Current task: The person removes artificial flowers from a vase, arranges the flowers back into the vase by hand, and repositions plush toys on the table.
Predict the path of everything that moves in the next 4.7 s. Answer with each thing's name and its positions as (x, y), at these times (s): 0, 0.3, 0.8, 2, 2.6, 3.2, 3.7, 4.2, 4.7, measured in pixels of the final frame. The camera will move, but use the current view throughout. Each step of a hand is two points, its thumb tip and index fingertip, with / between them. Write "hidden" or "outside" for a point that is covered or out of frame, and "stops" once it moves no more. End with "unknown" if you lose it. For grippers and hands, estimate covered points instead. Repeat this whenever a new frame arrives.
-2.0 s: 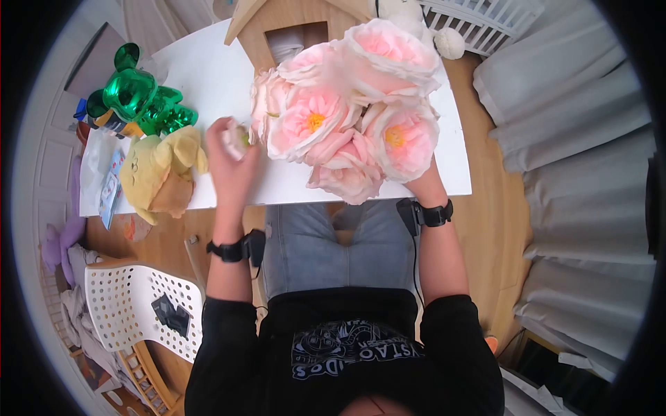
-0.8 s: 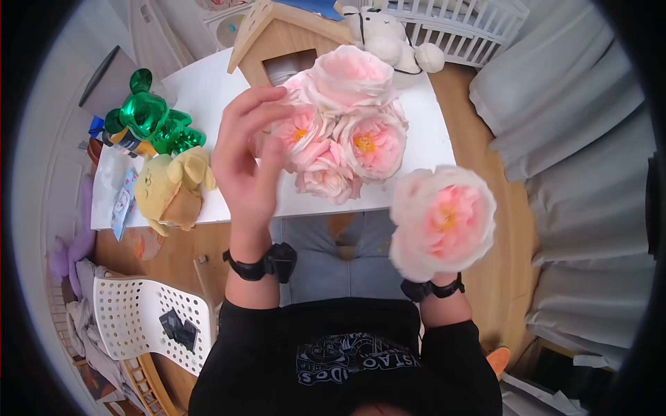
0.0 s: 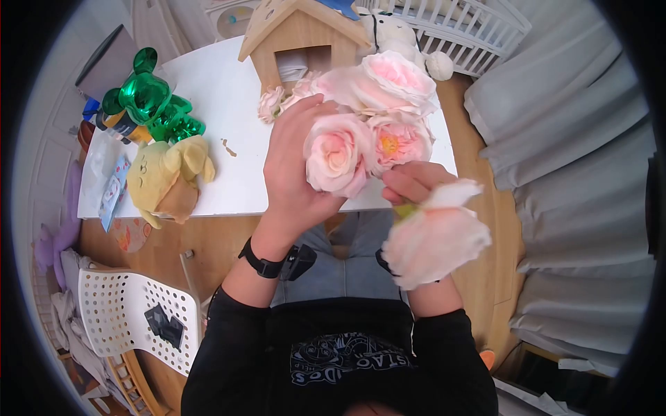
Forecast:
bouquet of pink roses in a glass vase: (362, 120) (363, 123) (365, 122) (371, 113) (372, 106) (373, 104) (368, 105) (369, 93) (371, 98)
pink artificial rose: (435, 235) (453, 243) (428, 287) (450, 218) (429, 214) (428, 243) (431, 181) (374, 167) (380, 157)
left hand: (362, 163)/(335, 113) (362, 186)/(355, 136) (373, 173)/(345, 146) (372, 158)/(373, 140) (350, 148)/(344, 127) (346, 146)/(341, 123) (343, 144)/(338, 121) (347, 143)/(340, 120) (341, 150)/(330, 113)
right hand: (385, 189)/(389, 180) (387, 192)/(392, 180) (397, 213)/(385, 203) (476, 202)/(409, 155) (452, 204)/(412, 157) (401, 198)/(418, 176) (424, 158)/(431, 138) (369, 164)/(378, 134) (397, 157)/(399, 135)

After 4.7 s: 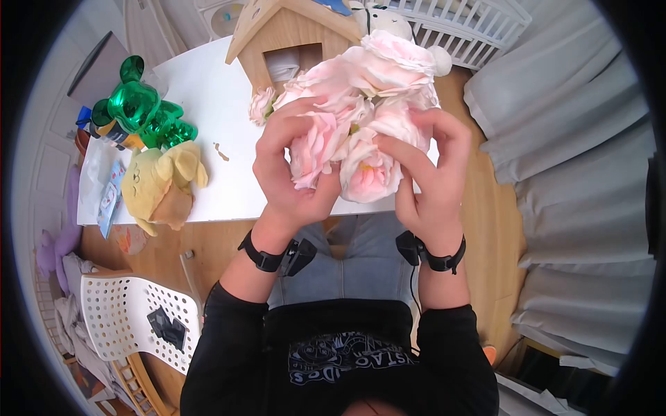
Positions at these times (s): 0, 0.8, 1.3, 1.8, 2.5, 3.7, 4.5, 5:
bouquet of pink roses in a glass vase: (359, 102) (350, 92) (337, 104) hidden hidden hidden hidden hidden
pink artificial rose: (369, 166) (369, 137) hidden hidden hidden hidden hidden hidden
pink artificial rose: hidden hidden hidden hidden hidden (573, 34) outside (362, 77)
left hand: (328, 159)/(314, 121) (322, 161)/(301, 113) (265, 141)/(249, 104) unknown
right hand: (390, 164)/(390, 142) (405, 142)/(421, 107) (342, 154)/(343, 119) (356, 111)/(353, 101) (363, 119)/(359, 113) (503, 13)/outside (312, 88)/(307, 54) (327, 129)/(315, 104)

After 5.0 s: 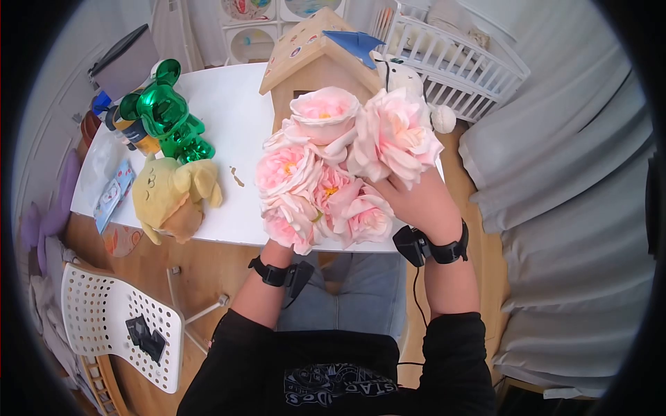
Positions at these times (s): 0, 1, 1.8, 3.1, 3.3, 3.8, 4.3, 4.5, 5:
bouquet of pink roses in a glass vase: hidden hidden hidden (283, 164) (282, 166) (284, 176) (298, 170) (304, 170) (320, 176)
pink artificial rose: (395, 137) (354, 143) hidden (250, 158) (244, 158) (261, 122) (304, 111) (319, 116) (352, 131)
pink artificial rose: hidden hidden hidden hidden hidden (421, 159) (416, 165) (416, 142) (413, 146)
right hand: (360, 176)/(356, 154) (377, 178)/(373, 153) (428, 156)/(426, 124) (357, 171)/(353, 160) (357, 175)/(350, 161) (356, 176)/(350, 170) (358, 174)/(355, 149) (362, 175)/(350, 148) (360, 177)/(357, 154)

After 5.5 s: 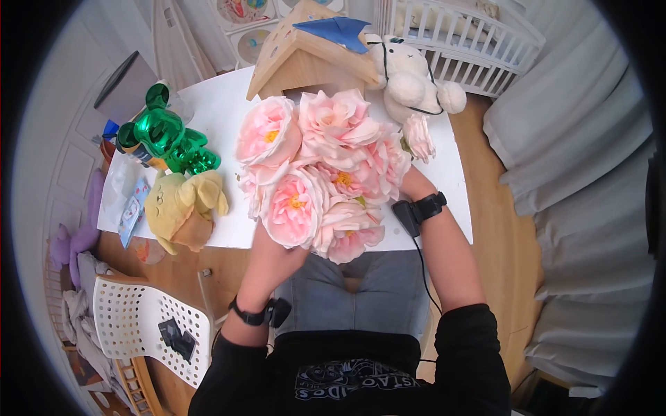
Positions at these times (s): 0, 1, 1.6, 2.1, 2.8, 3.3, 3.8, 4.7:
bouquet of pink roses in a glass vase: (321, 173) (309, 170) (288, 172) (290, 168) (286, 168) (287, 169) (268, 157) (291, 168)
pink artificial rose: (417, 137) (482, 152) (453, 119) (459, 149) (366, 142) (366, 154) (354, 162) (297, 171)
left hand: (306, 233)/(304, 210) (313, 216)/(298, 196) (315, 227)/(296, 199) (318, 229)/(301, 197) (324, 231)/(305, 202) (327, 233)/(304, 207) (312, 213)/(287, 188) (295, 199)/(285, 173)
right hand: (361, 165)/(357, 152) (398, 132)/(399, 122) (316, 166)/(307, 162) (304, 176)/(306, 166) (319, 192)/(296, 150) (313, 186)/(312, 160) (323, 196)/(300, 165) (312, 200)/(280, 155)

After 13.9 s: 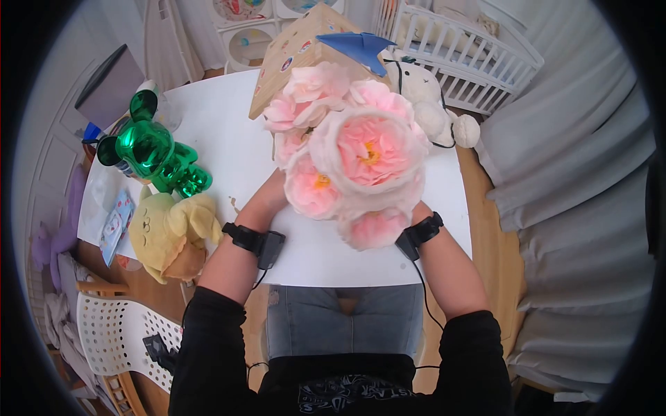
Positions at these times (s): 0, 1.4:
left hand: (312, 161)/(322, 147) (293, 173)/(283, 144)

